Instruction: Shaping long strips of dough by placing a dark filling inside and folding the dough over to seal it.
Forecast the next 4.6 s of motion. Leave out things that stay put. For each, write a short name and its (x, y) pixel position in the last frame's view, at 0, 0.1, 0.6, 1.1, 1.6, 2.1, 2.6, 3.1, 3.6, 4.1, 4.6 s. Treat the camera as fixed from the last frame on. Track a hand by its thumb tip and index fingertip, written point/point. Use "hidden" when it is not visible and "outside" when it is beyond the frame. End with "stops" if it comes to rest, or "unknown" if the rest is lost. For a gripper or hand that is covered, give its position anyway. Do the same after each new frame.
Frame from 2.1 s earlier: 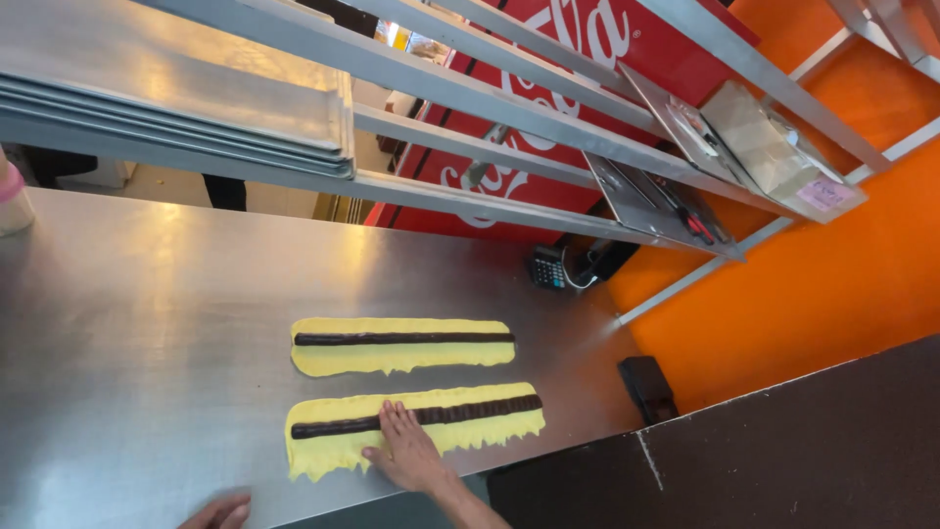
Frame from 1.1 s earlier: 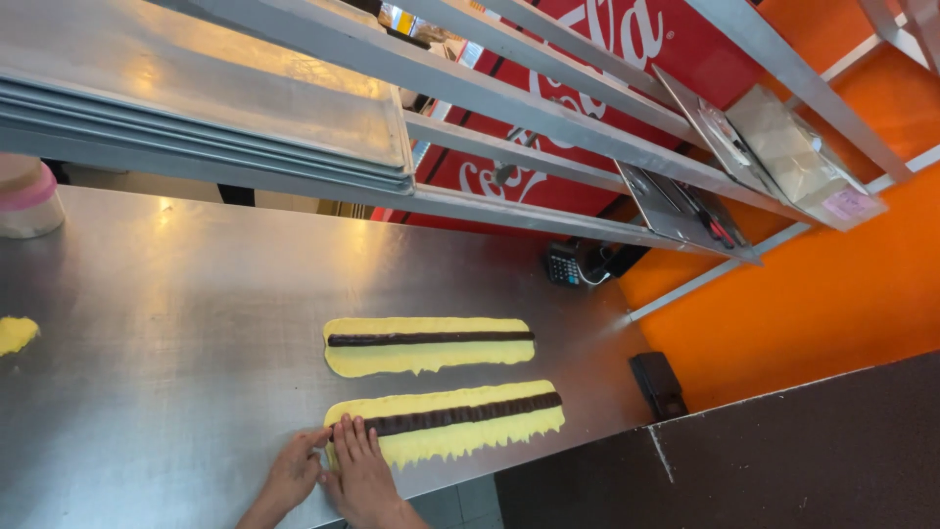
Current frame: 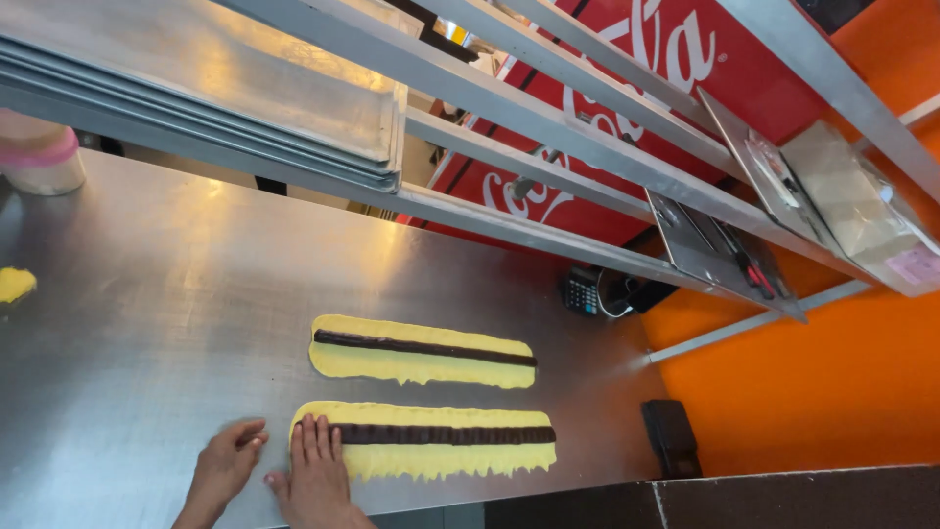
left hand: (259, 440)/(263, 426) (259, 444)/(261, 432) (306, 418)/(307, 400) (319, 417)/(320, 388) (338, 416)/(342, 379) (359, 416)/(354, 388) (379, 421)/(370, 391) (398, 414)/(388, 381) (420, 418)/(423, 386) (441, 420)/(432, 390) (461, 424)/(447, 395)
right hand: (266, 472)/(297, 428) (258, 473)/(294, 432) (281, 478)/(293, 437) (308, 476)/(307, 444) (329, 464)/(322, 448) (353, 468)/(347, 436) (381, 464)/(373, 439) (406, 462)/(393, 439) (427, 460)/(418, 434) (440, 456)/(436, 441) (476, 462)/(458, 441)

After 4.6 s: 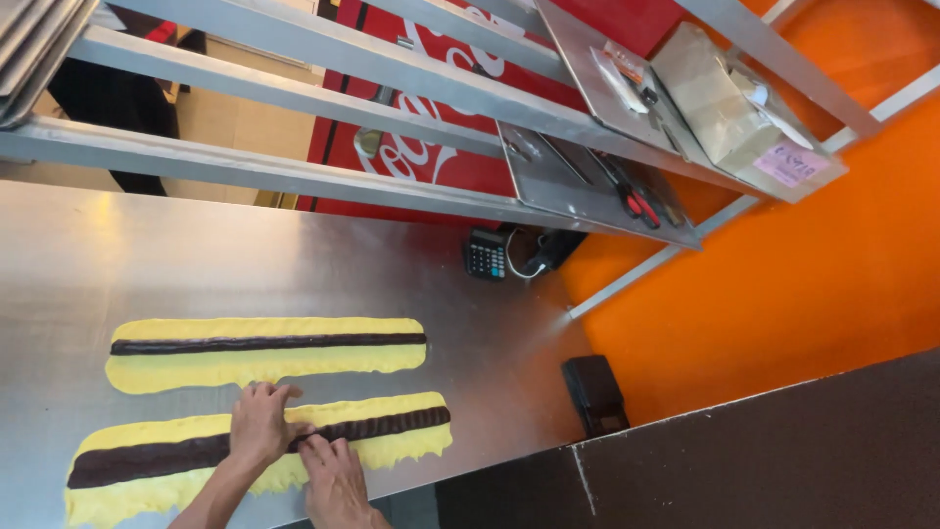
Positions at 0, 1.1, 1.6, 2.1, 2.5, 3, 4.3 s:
yellow dough strip with dark filling: (267, 448) (271, 446) (275, 449) (278, 446) (292, 446) (311, 437) (282, 438)
left hand: (315, 427)/(298, 395) (352, 424)/(351, 389) (386, 414)/(369, 389) (407, 415)/(394, 385) (427, 409)/(415, 382) (446, 407)/(434, 379) outside
right hand: (319, 470)/(298, 449) (348, 462)/(342, 444) (400, 458)/(387, 434) (421, 452)/(411, 427) (445, 456)/(432, 426) (466, 453)/(454, 421) (242, 468)/(281, 411)

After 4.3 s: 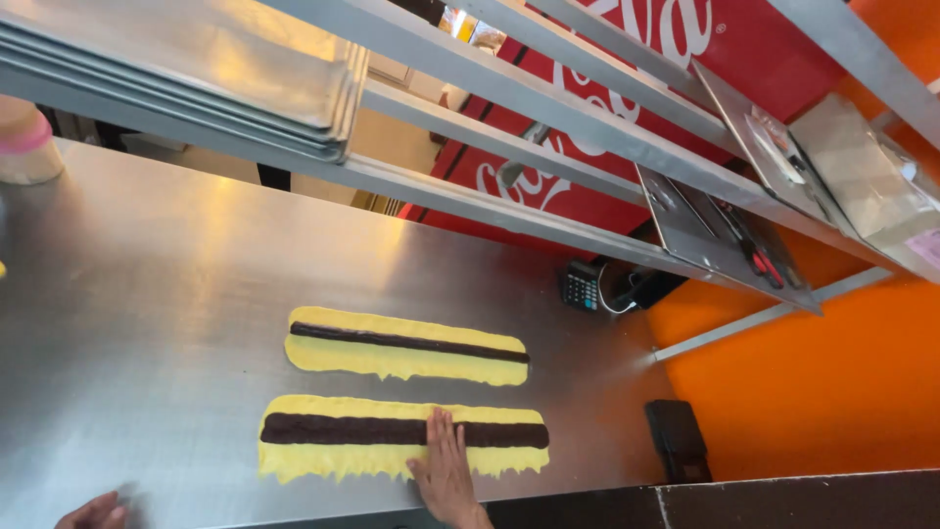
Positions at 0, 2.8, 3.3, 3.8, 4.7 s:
yellow dough strip with dark filling: (407, 345) (377, 358) (386, 362) (387, 361) (397, 365)
right hand: (408, 457)/(431, 411) (462, 371)/(475, 339) (382, 365)/(415, 331) (324, 364)/(362, 325) (246, 342)/(277, 314)

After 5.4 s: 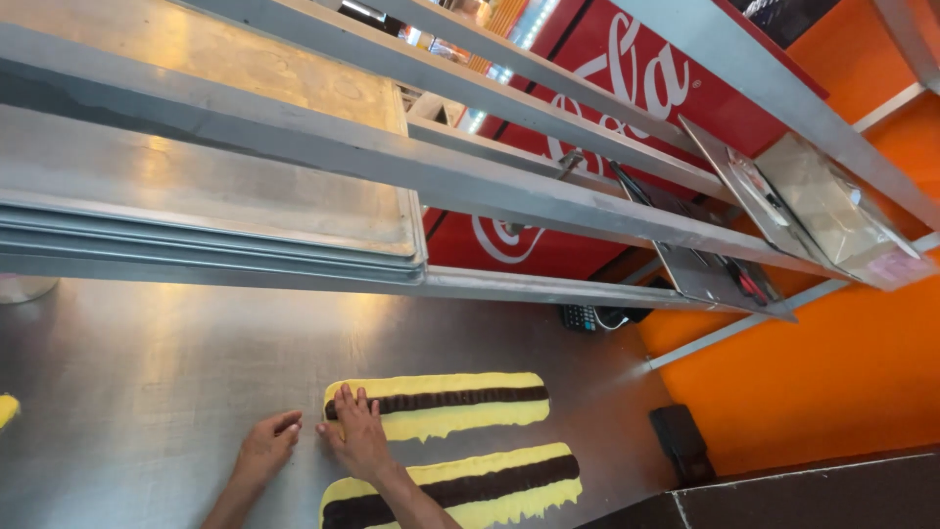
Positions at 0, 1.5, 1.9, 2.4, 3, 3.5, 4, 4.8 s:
left hand: (295, 428)/(300, 414) (319, 405)/(332, 377) (327, 419)/(341, 368) (346, 393)/(347, 355) (361, 397)/(362, 357) (383, 397)/(372, 358) (407, 385)/(401, 351) (441, 388)/(426, 356)
right hand: (319, 425)/(337, 390) (321, 429)/(327, 412) (359, 454)/(361, 434) (336, 441)/(336, 409) (359, 439)/(357, 406) (386, 440)/(382, 408) (416, 428)/(408, 402) (454, 422)/(445, 400)

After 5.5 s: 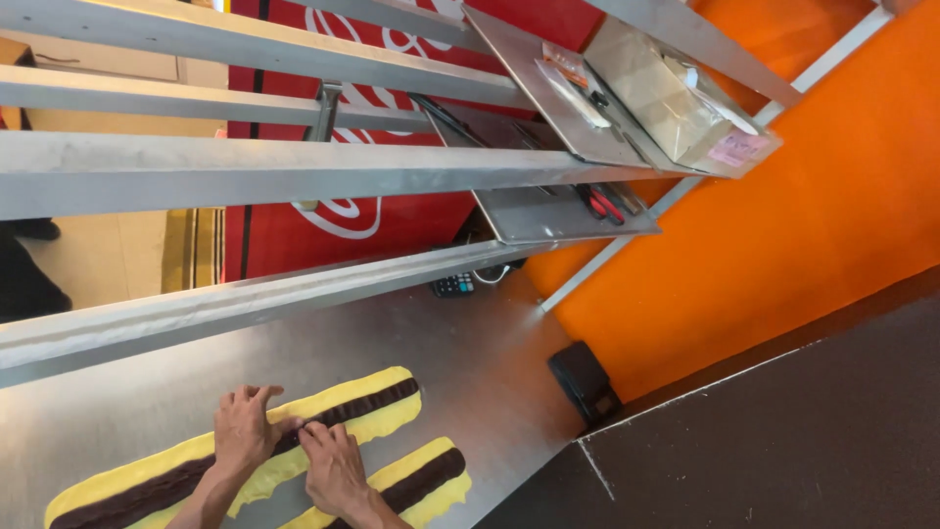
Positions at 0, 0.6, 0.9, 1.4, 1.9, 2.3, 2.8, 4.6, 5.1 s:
yellow dough strip with dark filling: (247, 453) (247, 460) (259, 459) (243, 461) (251, 456) (256, 462) (266, 449) (252, 473) (245, 465)
left hand: (302, 415)/(279, 389) (322, 408)/(302, 385) (304, 392)/(290, 374) (304, 412)/(293, 383) (342, 403)/(325, 369) (360, 404)/(347, 370) (375, 397)/(361, 366) unknown
right hand: (315, 458)/(300, 434) (362, 452)/(341, 436) (355, 450)/(334, 425) (315, 464)/(298, 443) (372, 446)/(353, 427) (383, 447)/(358, 422) (400, 428)/(383, 405) (405, 436)/(403, 392) (299, 466)/(317, 417)

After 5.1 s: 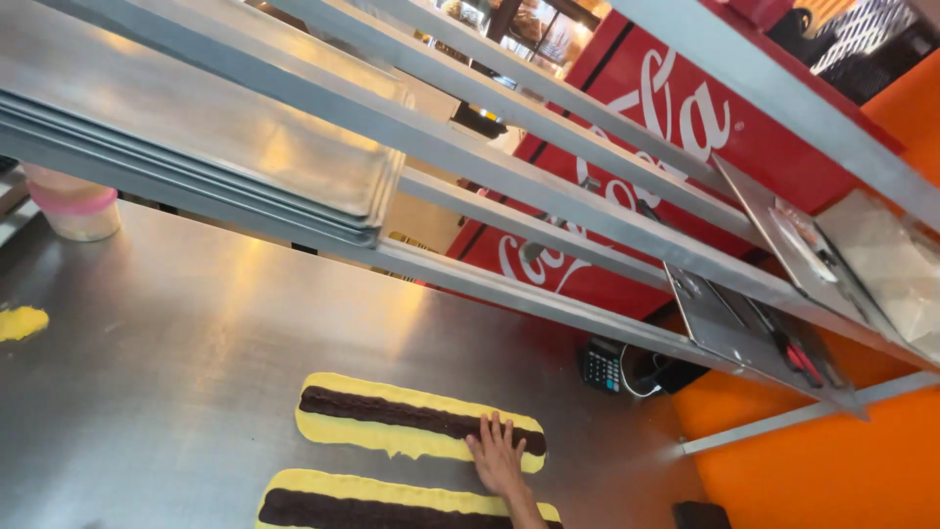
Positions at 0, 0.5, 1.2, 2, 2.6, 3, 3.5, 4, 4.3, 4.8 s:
yellow dough strip with dark filling: (408, 514) (408, 514) (408, 514) outside (404, 523) (403, 520) stops
right hand: (467, 437)/(486, 409) (362, 426)/(381, 397) (288, 484)/(291, 463) (278, 486)/(271, 479) (285, 486)/(280, 488) outside outside outside/(273, 502) outside outside/(314, 516)

